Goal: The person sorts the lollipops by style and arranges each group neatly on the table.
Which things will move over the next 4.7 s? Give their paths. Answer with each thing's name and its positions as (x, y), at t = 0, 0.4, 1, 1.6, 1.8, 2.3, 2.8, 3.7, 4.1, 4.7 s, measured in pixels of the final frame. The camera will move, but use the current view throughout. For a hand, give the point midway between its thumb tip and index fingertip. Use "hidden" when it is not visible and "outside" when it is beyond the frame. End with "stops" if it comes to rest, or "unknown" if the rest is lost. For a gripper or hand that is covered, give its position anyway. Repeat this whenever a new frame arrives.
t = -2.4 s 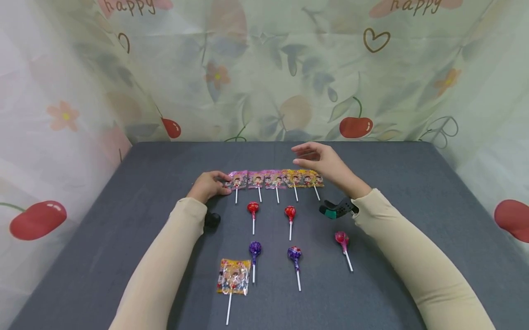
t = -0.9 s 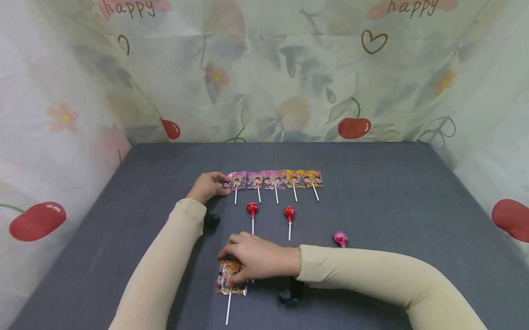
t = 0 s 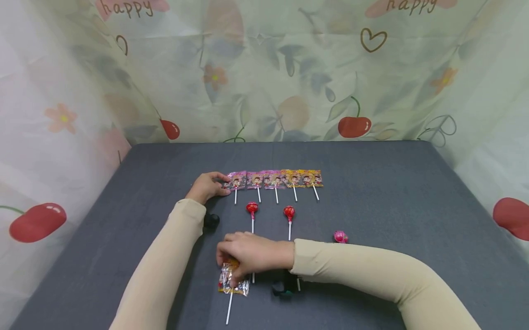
flat lollipop in orange packet: (232, 280) (231, 278) (229, 278) (238, 259) (247, 239) (283, 191) (318, 157) (333, 175) stops
right hand: (227, 271) (226, 269) (225, 269) (236, 249) (246, 228) (283, 184) (318, 148) (330, 166) stops

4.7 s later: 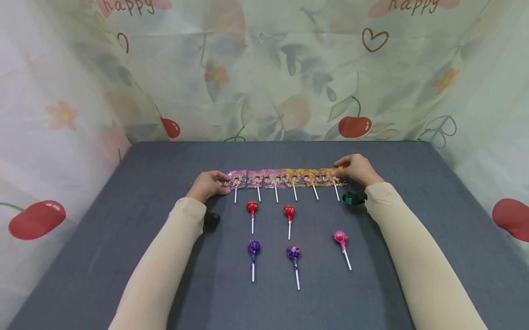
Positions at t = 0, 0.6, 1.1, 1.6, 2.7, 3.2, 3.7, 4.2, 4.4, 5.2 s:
red round lollipop: (252, 211) (252, 211) (252, 211) (252, 211) (262, 216) stops
left hand: (230, 184) (230, 184) (227, 180) (243, 186) (264, 210) stops
right hand: (331, 170) (331, 169) (332, 170) (331, 170) (332, 169) (332, 170) (332, 170) (327, 160) (315, 160) (285, 209)

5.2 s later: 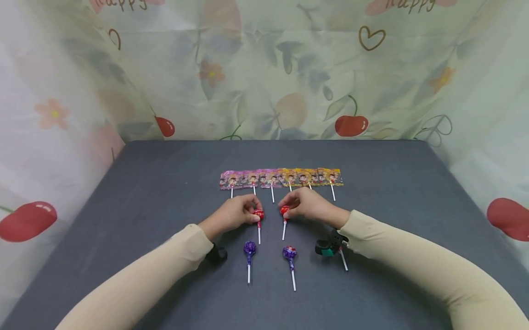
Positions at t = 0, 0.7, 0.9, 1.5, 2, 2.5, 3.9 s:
red round lollipop: (284, 214) (270, 216) stops
right hand: (281, 209) (267, 212) (267, 214) (266, 214) (265, 214) (288, 194) (326, 230)

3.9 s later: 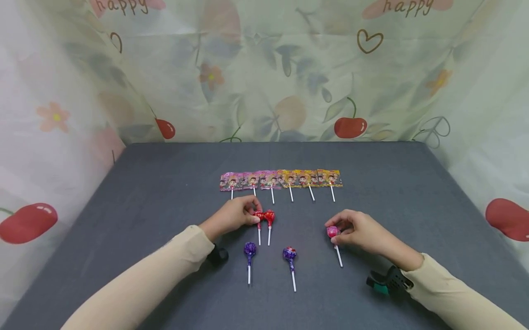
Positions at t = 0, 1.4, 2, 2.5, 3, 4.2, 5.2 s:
pink round lollipop: (333, 235) (280, 217) stops
purple round lollipop with patterned wrapper: (290, 257) (290, 257) (290, 257) (290, 257) (290, 257) (294, 215) (292, 216)
right hand: (325, 231) (275, 214) (275, 214) (277, 210) (284, 236) (291, 211) (289, 211)

